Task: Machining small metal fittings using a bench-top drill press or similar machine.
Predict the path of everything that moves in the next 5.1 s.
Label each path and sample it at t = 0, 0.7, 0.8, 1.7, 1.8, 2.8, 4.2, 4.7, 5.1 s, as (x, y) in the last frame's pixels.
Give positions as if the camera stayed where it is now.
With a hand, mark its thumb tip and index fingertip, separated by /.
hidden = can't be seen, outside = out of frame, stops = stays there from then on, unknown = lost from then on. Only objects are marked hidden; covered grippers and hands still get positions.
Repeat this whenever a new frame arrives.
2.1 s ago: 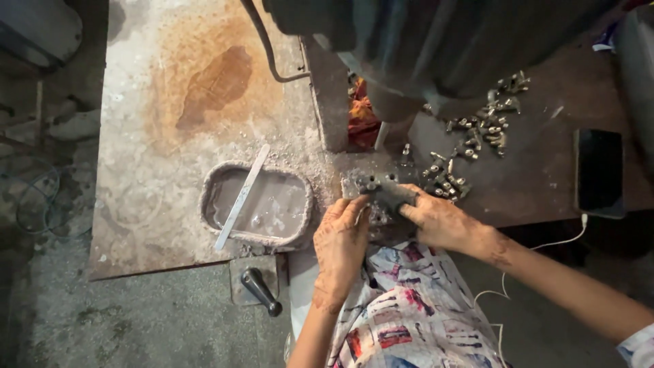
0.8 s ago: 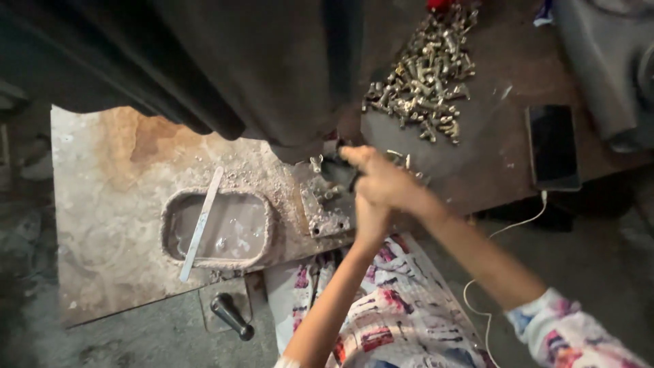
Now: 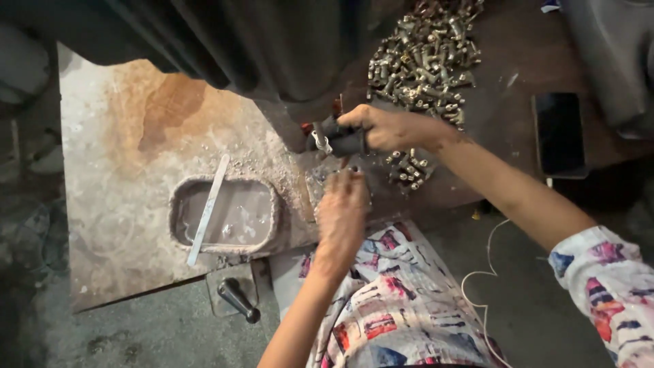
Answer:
dark grey rag: (341, 138) (352, 148) (351, 158) (351, 166) (351, 163) (345, 155) (427, 212) (407, 177) (329, 215)
metal T-shaped fitting: (322, 141) (325, 145) (333, 136) (336, 148) (337, 145) (326, 142) hidden hidden hidden
metal T-shaped fitting: (350, 172) (340, 188) stops
small metal valve pin: hidden hidden hidden (271, 218) (278, 219) (318, 191) (304, 184) hidden hidden
left hand: (355, 198)/(358, 172) (408, 200)/(400, 190) (362, 223)/(362, 211) (261, 228)/(265, 219) (276, 231)/(279, 220) (329, 181)/(324, 178) (309, 193)/(300, 172) (287, 233)/(284, 220) (207, 213)/(203, 210)
right hand: (352, 149)/(333, 138) (373, 157)/(356, 129) (363, 173)/(356, 143) (348, 170)/(334, 163) (351, 175)/(334, 158) (345, 173)/(328, 149) (449, 212)/(417, 212) (405, 201)/(396, 191) (327, 230)/(324, 214)

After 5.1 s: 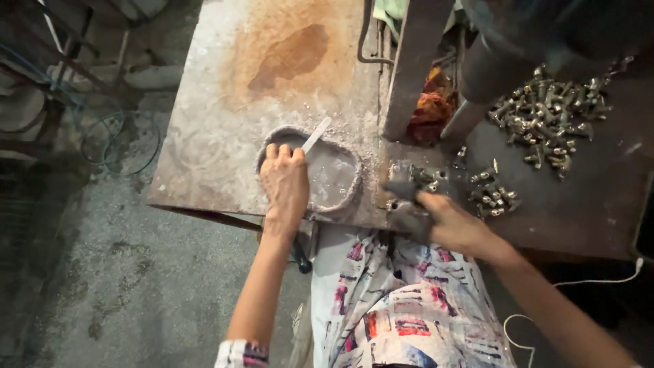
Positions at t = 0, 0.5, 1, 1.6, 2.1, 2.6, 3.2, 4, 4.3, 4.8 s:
flat metal stirring strip: (305, 148) (264, 173) (282, 161) (293, 183) (259, 181) (286, 174) (286, 185) (299, 189) (283, 165) (283, 182)
dark grey rag: (409, 208) (373, 161) (368, 166) (367, 163) (366, 164) (365, 165) (369, 163) stops
left hand: (301, 162)/(298, 158) (267, 186)/(279, 162) (290, 170)/(302, 155) (301, 197)/(320, 183) (269, 194)/(289, 175) (298, 187)/(310, 165) (290, 203)/(313, 188) (306, 197)/(324, 182) (284, 178)/(309, 164) (287, 199)/(314, 186)
right hand: (403, 219)/(402, 206) (343, 219)/(355, 169) (355, 206)/(370, 171) (349, 204)/(367, 164) (342, 207)/(368, 163) (354, 202)/(363, 162) (342, 209)/(369, 153) (348, 206)/(366, 159) (345, 210)/(369, 169) (356, 208)/(372, 165)

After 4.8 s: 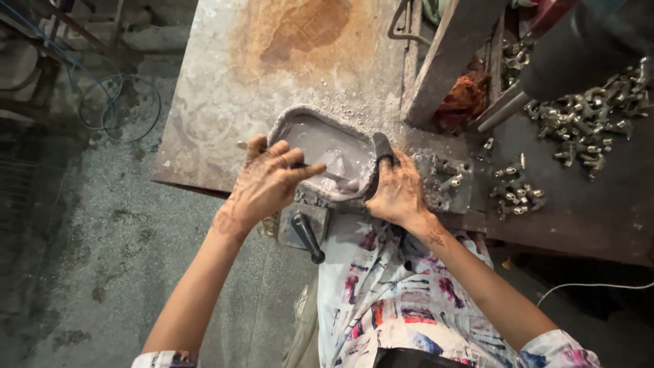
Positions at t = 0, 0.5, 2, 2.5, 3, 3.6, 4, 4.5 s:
flat metal stirring strip: (291, 163) (289, 164) (273, 174) (303, 140) stops
dark grey rag: (383, 148) (382, 150) (384, 151) (380, 181) (447, 188) (445, 141) (443, 135) (439, 123)
metal T-shaped fitting: (452, 181) (452, 181) (452, 181) (452, 181) (438, 179) (467, 151) (463, 152) (471, 131)
left hand: (294, 180)/(324, 169) (297, 179)/(324, 167) (272, 188)/(283, 149) (321, 172)/(331, 136) (443, 199)/(442, 171) (479, 164)/(464, 137) (470, 161)/(456, 142) (432, 177)/(414, 139)
right hand: (363, 194)/(384, 150) (364, 195)/(386, 155) (347, 198)/(382, 152) (379, 201)/(387, 182) (456, 223)/(460, 191) (441, 166)/(457, 141) (444, 155)/(444, 137) (444, 144)/(465, 122)

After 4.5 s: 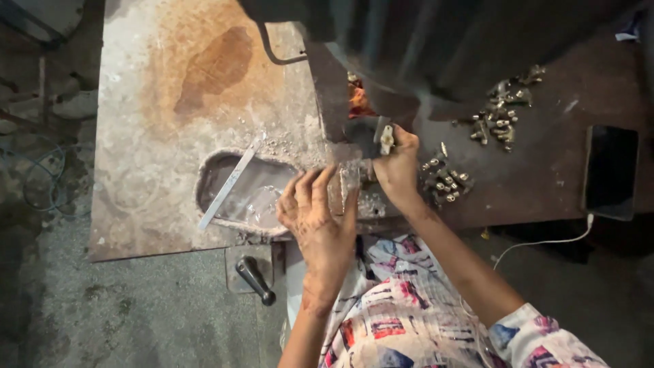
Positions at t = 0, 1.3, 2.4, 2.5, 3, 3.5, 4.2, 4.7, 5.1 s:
dark grey rag: (364, 134) (370, 154) (354, 140) (358, 140) (362, 143) (374, 130) (371, 132) (366, 132) (365, 128)
metal T-shaped fitting: hidden (437, 206) (380, 191) stops
small metal valve pin: hidden hidden hidden hidden hidden (274, 206) (309, 216) (366, 206) (366, 164)
left hand: (360, 195)/(329, 165) (418, 209)/(420, 190) (462, 154)/(459, 137) (454, 144)/(451, 131) (433, 222)/(438, 201) (275, 221)/(278, 211) (310, 226)/(310, 215) (370, 222)/(366, 209) (360, 195)/(362, 171)
right hand: (375, 152)/(387, 127) (385, 158)/(355, 136) (359, 155)/(359, 135) (369, 151)/(372, 128) (349, 155)/(349, 154) (374, 139)/(369, 124) (374, 136)/(375, 122) (359, 140)/(355, 129) (358, 143)/(352, 135)

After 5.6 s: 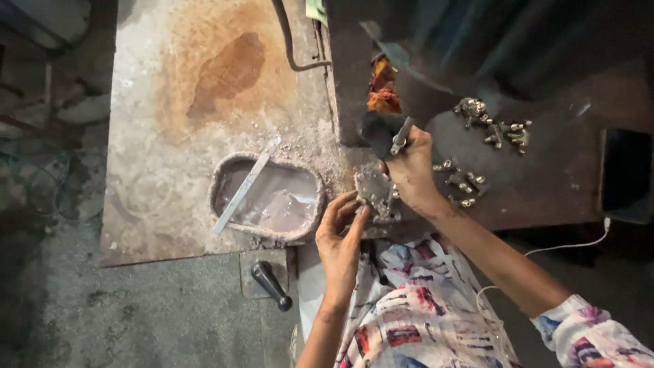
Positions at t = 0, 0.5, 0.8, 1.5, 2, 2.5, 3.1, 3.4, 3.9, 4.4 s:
dark grey rag: (380, 132) (368, 146) (399, 164) (520, 243) (387, 186) (371, 160) (365, 136) (355, 133) (362, 157) (366, 156)
metal T-shaped fitting: (399, 143) (391, 147) (417, 166) hidden hidden hidden hidden hidden hidden hidden
metal T-shaped fitting: (393, 191) (393, 191) (393, 191) (393, 191) (373, 178) (390, 162) (385, 139) (373, 144) (378, 142) (387, 146)
metal T-shaped fitting: hidden hidden hidden hidden hidden hidden hidden hidden (432, 228) (387, 187)
left hand: (364, 210)/(353, 192) (381, 188)/(383, 168) (380, 190)/(378, 170) (468, 171)/(464, 137) (372, 211)/(365, 196) (395, 186)/(383, 159) (367, 228)/(361, 206) (430, 233)/(434, 201) (436, 229)/(432, 213) (390, 218)/(400, 191)
right hand: (372, 144)/(371, 131) (388, 163)/(392, 150) (406, 165)/(415, 166) (529, 263)/(514, 225) (404, 204)/(392, 190) (380, 166)/(375, 159) (363, 145)/(364, 131) (360, 153)/(369, 131) (378, 165)/(366, 151) (370, 152)/(369, 137)

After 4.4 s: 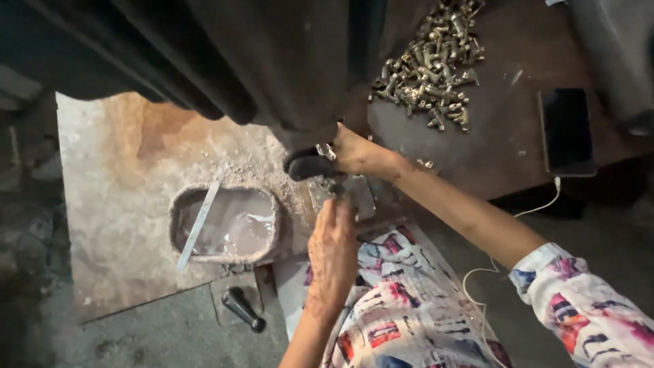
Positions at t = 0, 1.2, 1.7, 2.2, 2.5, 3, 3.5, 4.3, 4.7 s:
dark grey rag: (308, 165) (302, 164) (319, 137) (312, 143) (307, 145) (309, 142) (308, 145) (313, 157) (370, 209)
metal T-shaped fitting: (326, 151) (316, 151) (315, 156) (301, 162) (299, 162) (307, 160) (309, 160) (321, 161) (375, 195)
small metal valve pin: hidden (412, 199) (244, 224) (253, 234) (321, 227) (319, 223) (307, 197) hidden hidden
left hand: (344, 220)/(349, 193) (408, 211)/(408, 200) (251, 237)/(251, 228) (249, 244)/(247, 234) (316, 241)/(311, 230) (330, 220)/(324, 213) (315, 210)/(305, 196) (305, 193)/(295, 174) (369, 216)/(363, 202)
right hand: (311, 160)/(307, 145) (316, 164)/(313, 158) (315, 144)/(312, 132) (316, 158)/(311, 144) (305, 147)/(301, 139) (301, 149)/(302, 144) (303, 157)/(299, 142) (325, 155)/(326, 159) (392, 202)/(386, 189)

